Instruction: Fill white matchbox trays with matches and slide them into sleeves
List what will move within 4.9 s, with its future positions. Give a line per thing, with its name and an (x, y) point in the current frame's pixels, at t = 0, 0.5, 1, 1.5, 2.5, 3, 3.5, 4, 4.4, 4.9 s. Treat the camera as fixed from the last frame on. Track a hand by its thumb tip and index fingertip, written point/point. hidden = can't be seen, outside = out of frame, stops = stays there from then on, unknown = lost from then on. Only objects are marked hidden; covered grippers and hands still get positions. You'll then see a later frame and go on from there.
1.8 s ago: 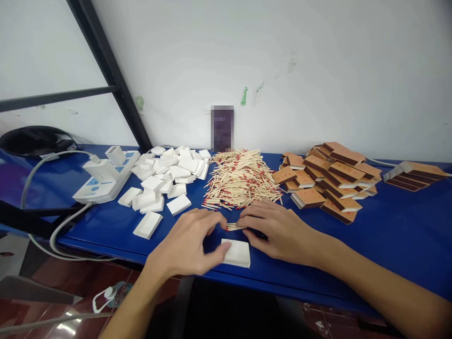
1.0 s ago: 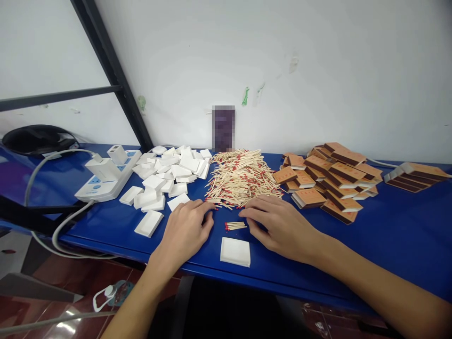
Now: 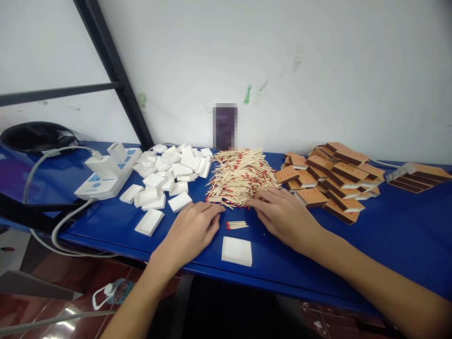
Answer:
left hand: (217, 216)/(225, 212) (218, 217)/(226, 214) (218, 219)/(233, 211) stops
right hand: (257, 206)/(249, 207) (251, 208)/(246, 211) (246, 213)/(240, 214) (246, 213)/(238, 215) (250, 213)/(246, 213) (252, 205)/(252, 207) (253, 210)/(245, 210) (250, 214)/(250, 216) (250, 215)/(251, 218) (245, 219)/(245, 222)

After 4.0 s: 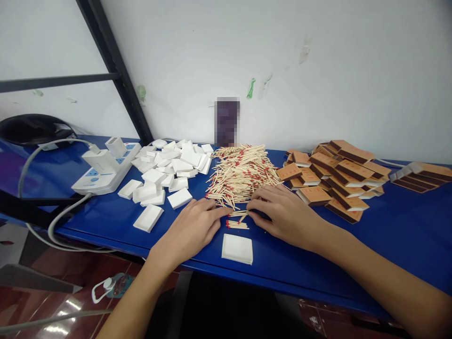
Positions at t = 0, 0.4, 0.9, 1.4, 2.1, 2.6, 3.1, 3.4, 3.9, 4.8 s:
left hand: (219, 217)/(234, 211) (218, 217)/(232, 211) (219, 217)/(235, 212) (220, 217)/(235, 213) (224, 227)/(226, 229) (234, 263)/(228, 239) (220, 217)/(222, 221) (221, 217)/(224, 218) (221, 217)/(229, 214) (234, 228)/(231, 217)
right hand: (250, 211)/(250, 213) (250, 212)/(251, 215) (246, 217)/(246, 220) (245, 221)/(242, 224) (246, 223)/(239, 224) (247, 225)/(236, 224) (246, 226)/(239, 229) (245, 227)/(239, 232) (243, 227)/(237, 229) (241, 222)/(234, 223)

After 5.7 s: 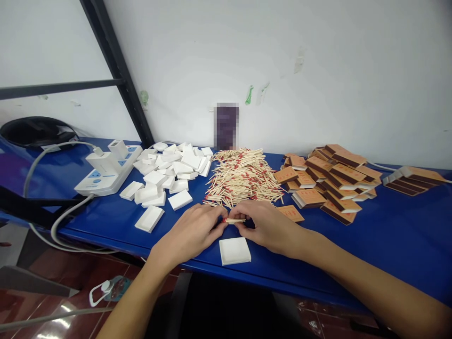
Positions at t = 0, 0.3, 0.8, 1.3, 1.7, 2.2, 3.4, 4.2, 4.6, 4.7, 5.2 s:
white matchbox tray: (234, 250) (234, 250) (234, 250) (234, 250) (234, 250) (237, 250) (235, 239) (235, 248) stops
small bunch of red-tipped matches: (235, 220) (239, 221) (242, 220) (234, 251) (235, 253) (236, 252) (234, 240) (233, 248) stops
left hand: (226, 223)/(227, 221) (218, 223)/(233, 220) (188, 271)/(213, 277) (213, 233)/(228, 227) (220, 228)/(241, 232) (220, 231)/(238, 231) (212, 254)/(221, 228) (215, 210)/(219, 207) stops
right hand: (239, 222)/(232, 223) (244, 223)/(236, 223) (250, 223)/(239, 225) (242, 250)/(231, 256) (245, 255)/(234, 263) (247, 261)/(241, 256) (242, 251)/(244, 249) (245, 265)/(232, 242) (242, 216)/(227, 213) (242, 216)/(225, 212) (246, 220)/(237, 220)

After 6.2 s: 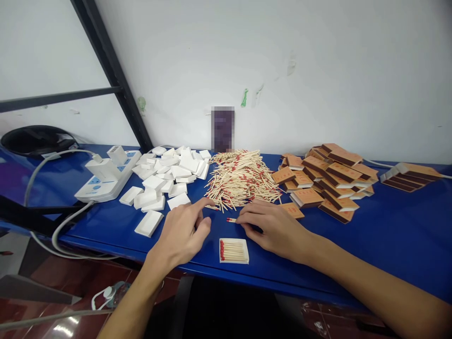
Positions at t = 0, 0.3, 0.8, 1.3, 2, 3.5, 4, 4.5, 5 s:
left hand: (206, 214)/(215, 205) (209, 213)/(219, 211) (204, 210)/(210, 205) (214, 220)/(224, 215) (218, 223)/(229, 215) (210, 216)/(222, 216) (215, 216)/(222, 218) (220, 218)/(221, 223) (215, 211)/(217, 216)
right hand: (242, 222)/(235, 226) (241, 221)/(230, 218) (241, 221)/(231, 221) (240, 224)/(238, 228) (246, 215)/(243, 218) (247, 224)/(232, 228) (246, 225)/(231, 229) (246, 228)/(233, 233) (248, 221)/(231, 222)

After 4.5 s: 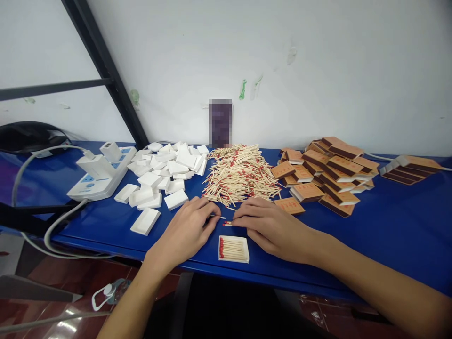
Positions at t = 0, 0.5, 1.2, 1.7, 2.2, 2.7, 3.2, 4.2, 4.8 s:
left hand: (218, 215)/(219, 220) (213, 208)/(215, 213) (205, 208)/(211, 211) (200, 206)/(209, 212) (203, 204)/(198, 223) (201, 201)/(204, 197) (200, 205)/(206, 192) (202, 204)/(205, 199) (200, 206)/(205, 201)
right hand: (245, 225)/(232, 229) (247, 218)/(229, 219) (245, 224)/(225, 227) (246, 221)/(228, 225) (245, 221)/(228, 223) (236, 228)/(227, 230) (237, 227)/(228, 231) (242, 222)/(232, 224) (248, 234)/(233, 228)

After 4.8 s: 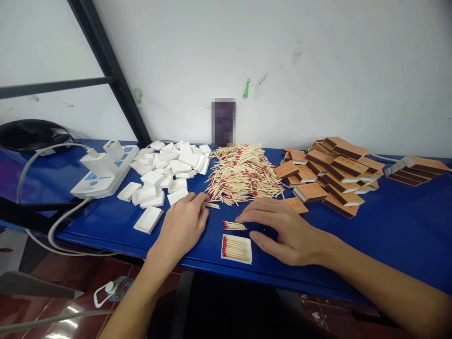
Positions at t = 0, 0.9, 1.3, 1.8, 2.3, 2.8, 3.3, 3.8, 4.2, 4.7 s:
left hand: (203, 204)/(208, 200) (197, 206)/(203, 201) (201, 208)/(205, 208) (220, 213)/(219, 215) (216, 215)/(218, 220) (216, 214)/(220, 215) (217, 215)/(223, 214) (217, 214)/(222, 217) (217, 214)/(227, 211) (217, 215)/(227, 214)
right hand: (252, 233)/(236, 227) (242, 237)/(221, 214) (237, 241)/(219, 213) (243, 233)/(227, 218) (245, 229)/(233, 221) (245, 228)/(234, 222) (248, 218)/(243, 222) (248, 221)/(235, 220) (248, 218)/(232, 209) (248, 218)/(232, 214)

